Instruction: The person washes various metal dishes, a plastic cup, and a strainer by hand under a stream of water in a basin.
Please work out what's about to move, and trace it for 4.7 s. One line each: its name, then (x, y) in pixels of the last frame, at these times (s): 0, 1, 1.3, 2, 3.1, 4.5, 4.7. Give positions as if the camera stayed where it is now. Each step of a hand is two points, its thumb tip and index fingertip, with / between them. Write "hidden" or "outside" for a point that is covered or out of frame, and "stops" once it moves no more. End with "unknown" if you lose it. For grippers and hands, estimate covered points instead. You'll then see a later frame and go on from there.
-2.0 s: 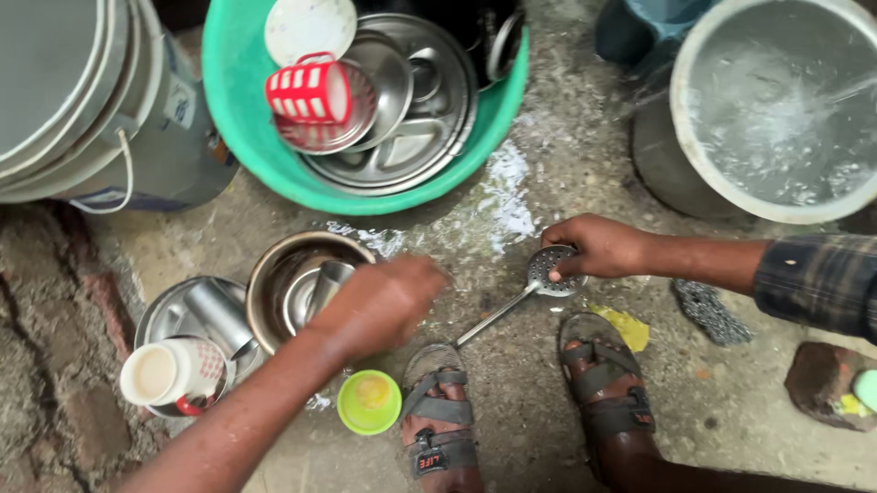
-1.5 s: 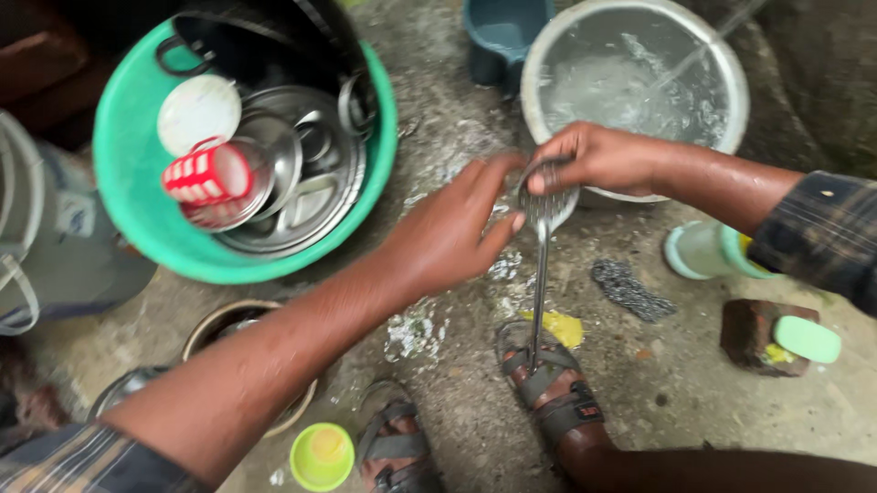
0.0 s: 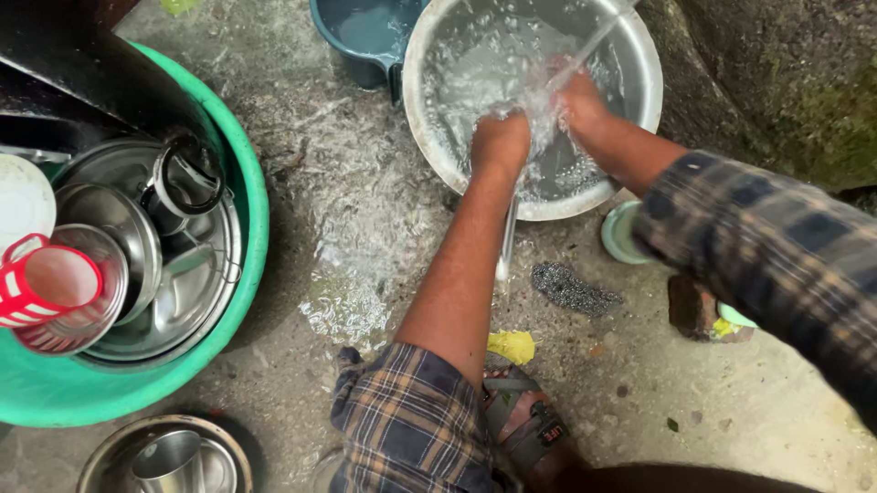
perforated steel skimmer spoon: (513, 212) (503, 184) (507, 188) (496, 196) (524, 190) (512, 179) (512, 181)
left hand: (518, 112)/(501, 125) (497, 128)/(490, 104) (490, 133)/(469, 102) (455, 103)/(481, 92) (432, 74)/(503, 83) (451, 81)/(491, 89) (491, 106)/(485, 89)
right hand: (543, 86)/(545, 74) (535, 59)/(520, 69) (571, 43)/(556, 66) (471, 121)/(468, 109) (477, 88)/(488, 105) (481, 82)/(490, 72) (495, 69)/(502, 72)

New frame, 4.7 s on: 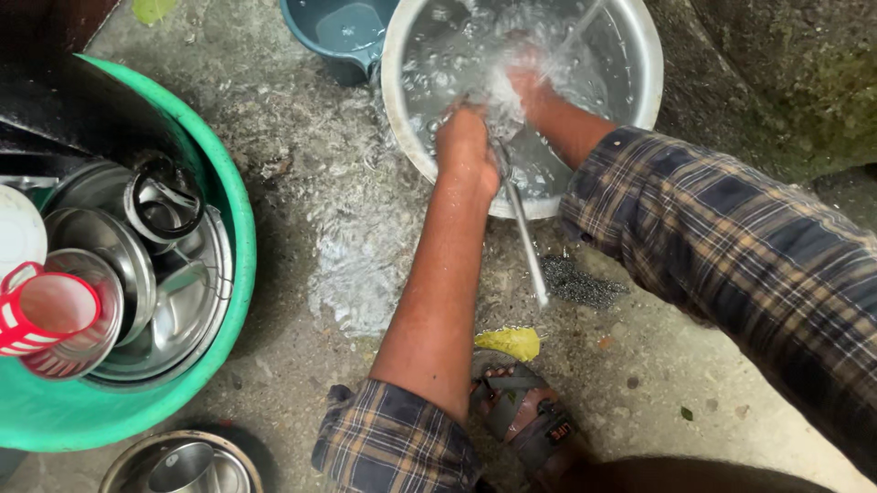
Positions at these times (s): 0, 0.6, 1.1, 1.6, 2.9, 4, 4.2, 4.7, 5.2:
perforated steel skimmer spoon: (510, 181) (502, 174) (499, 168) (494, 189) (428, 278) (422, 292) (424, 304) (448, 297) (448, 292)
left hand: (482, 107)/(477, 89) (478, 105)/(480, 88) (475, 106)/(484, 95) (459, 78)/(534, 107) (412, 219)/(415, 208) (390, 243)/(416, 205) (381, 234)/(431, 206) (451, 247)/(453, 220) (452, 254)/(456, 227)
right hand: (488, 67)/(497, 69) (530, 101)/(515, 134) (579, 46)/(553, 60) (554, 89)/(539, 104) (476, 115)/(457, 156) (441, 92)/(439, 137) (525, 43)/(513, 74) (475, 135)/(457, 182) (529, 63)/(513, 76)

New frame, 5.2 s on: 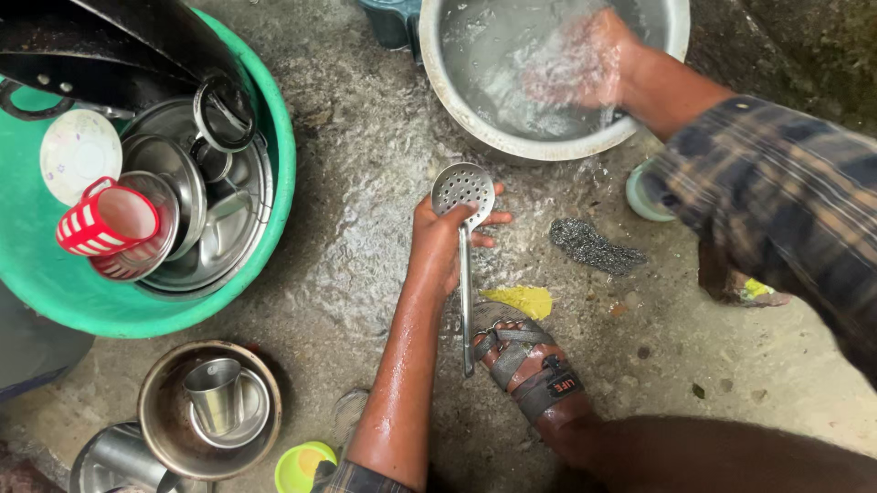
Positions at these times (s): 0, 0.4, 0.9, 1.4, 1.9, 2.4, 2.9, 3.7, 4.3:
left hand: (471, 206)/(477, 182) (485, 195)/(481, 192) (476, 199)/(479, 192) (455, 172)/(467, 170) (459, 171)/(465, 167) (454, 171)/(466, 170) (433, 168)/(455, 171) (379, 176)/(435, 150) (404, 188)/(431, 184)
right hand: (563, 30)/(546, 43) (497, 150)/(482, 161) (498, 178)/(490, 181) (493, 182)/(483, 181) (483, 174)/(485, 178) (483, 180)/(474, 168) (504, 178)/(481, 165) (532, 48)/(517, 87) (467, 80)/(443, 116)

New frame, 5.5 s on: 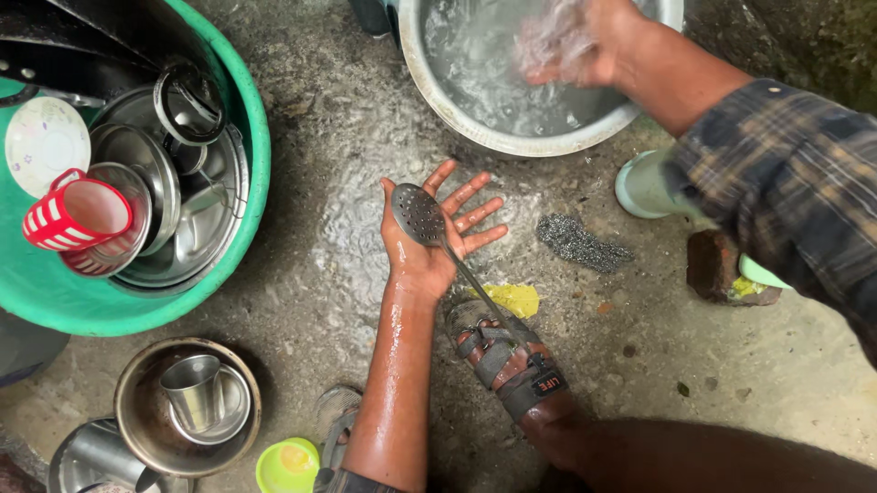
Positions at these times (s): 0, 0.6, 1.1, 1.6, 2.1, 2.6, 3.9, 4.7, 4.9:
perforated steel skimmer spoon: (451, 255) (435, 247) (456, 231) (425, 192) (345, 210) (191, 134) (230, 144) stops
steel tumbler: (195, 390) (195, 390) (195, 390) (195, 390) (195, 390) (195, 390) (326, 368) (582, 15) (554, 95)
left hand: (381, 178)/(453, 161) (362, 179)/(413, 179) (446, 173)/(434, 149) (384, 181)/(350, 143) (286, 221)/(266, 214) (276, 223)/(241, 211) (321, 357)/(314, 357) (496, 207)/(528, 113) (536, 186)/(539, 121)
right hand: outside/(534, 28) outside/(523, 8) (480, 54)/(478, 120) (474, 107)/(431, 112) (425, 250)/(414, 261) (235, 162)/(251, 160) (387, 370)/(350, 345) (584, 58)/(567, 39) (550, 109)/(550, 93)

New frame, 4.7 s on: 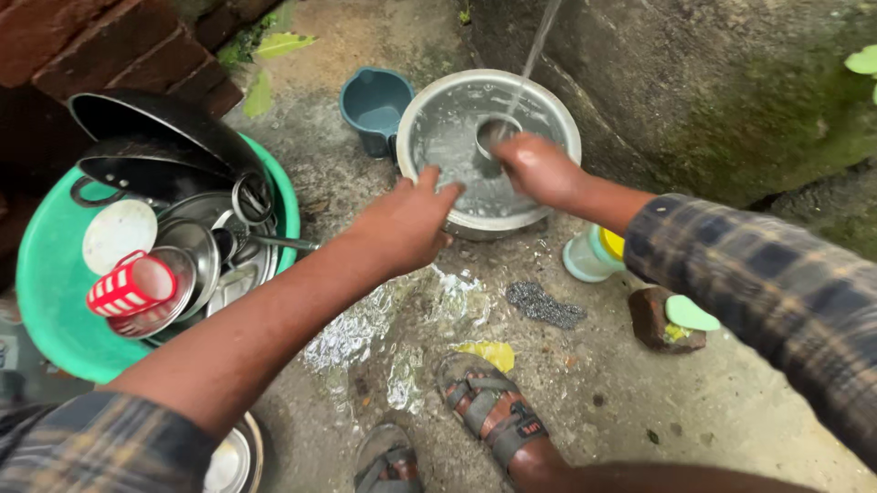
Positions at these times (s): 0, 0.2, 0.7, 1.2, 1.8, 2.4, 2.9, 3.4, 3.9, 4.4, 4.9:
steel tumbler: (495, 142) (497, 197) (493, 189) (473, 113) (482, 149) (477, 132) (485, 129) (481, 133) (477, 147) (484, 165) (465, 130)
left hand: (442, 246)/(458, 189) (475, 242)/(475, 203) (475, 207)/(465, 191) (486, 208)/(454, 154) (489, 207)/(451, 139) (485, 140)/(443, 108) (463, 134)/(465, 130) (489, 161)/(471, 120) (484, 168)/(461, 132) (490, 169)/(474, 147) (446, 140)/(451, 123)
right hand: (504, 167)/(491, 157) (496, 208)/(497, 198) (505, 192)/(499, 179) (498, 135)/(492, 129) (512, 140)/(501, 134) (512, 121)/(501, 127) (490, 118)/(496, 119) (481, 161)/(485, 145) (499, 184)/(476, 166) (494, 199)/(494, 183) (479, 155)/(483, 147)

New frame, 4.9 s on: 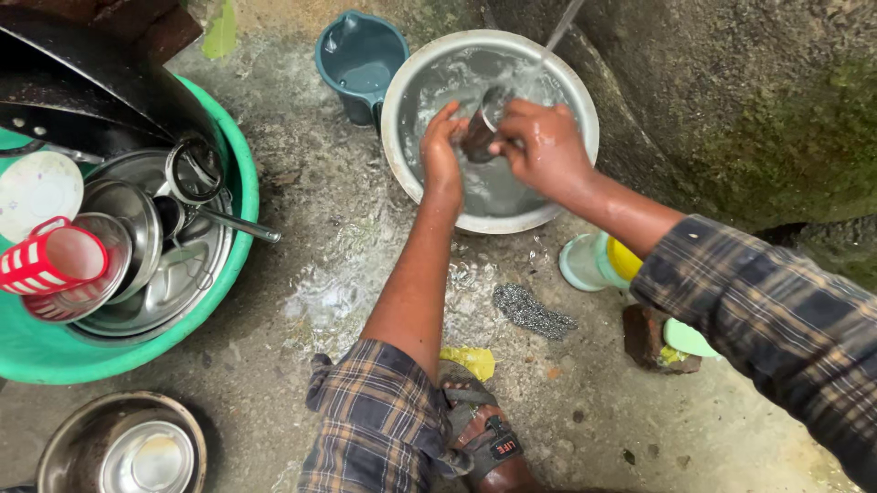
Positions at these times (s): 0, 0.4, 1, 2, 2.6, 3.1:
steel tumbler: (486, 123) (505, 100) (500, 122) (484, 126) (509, 79) (519, 86)
left hand: (452, 123)/(458, 102) (453, 117)/(460, 112) (472, 120)/(481, 127) (425, 115)/(451, 111) (442, 119)/(463, 116) (448, 121)/(468, 117)
right hand: (496, 153)/(501, 144) (521, 131)/(518, 123) (510, 120)/(518, 108) (494, 97)/(503, 104) (527, 93)/(535, 91) (526, 103)/(533, 101)

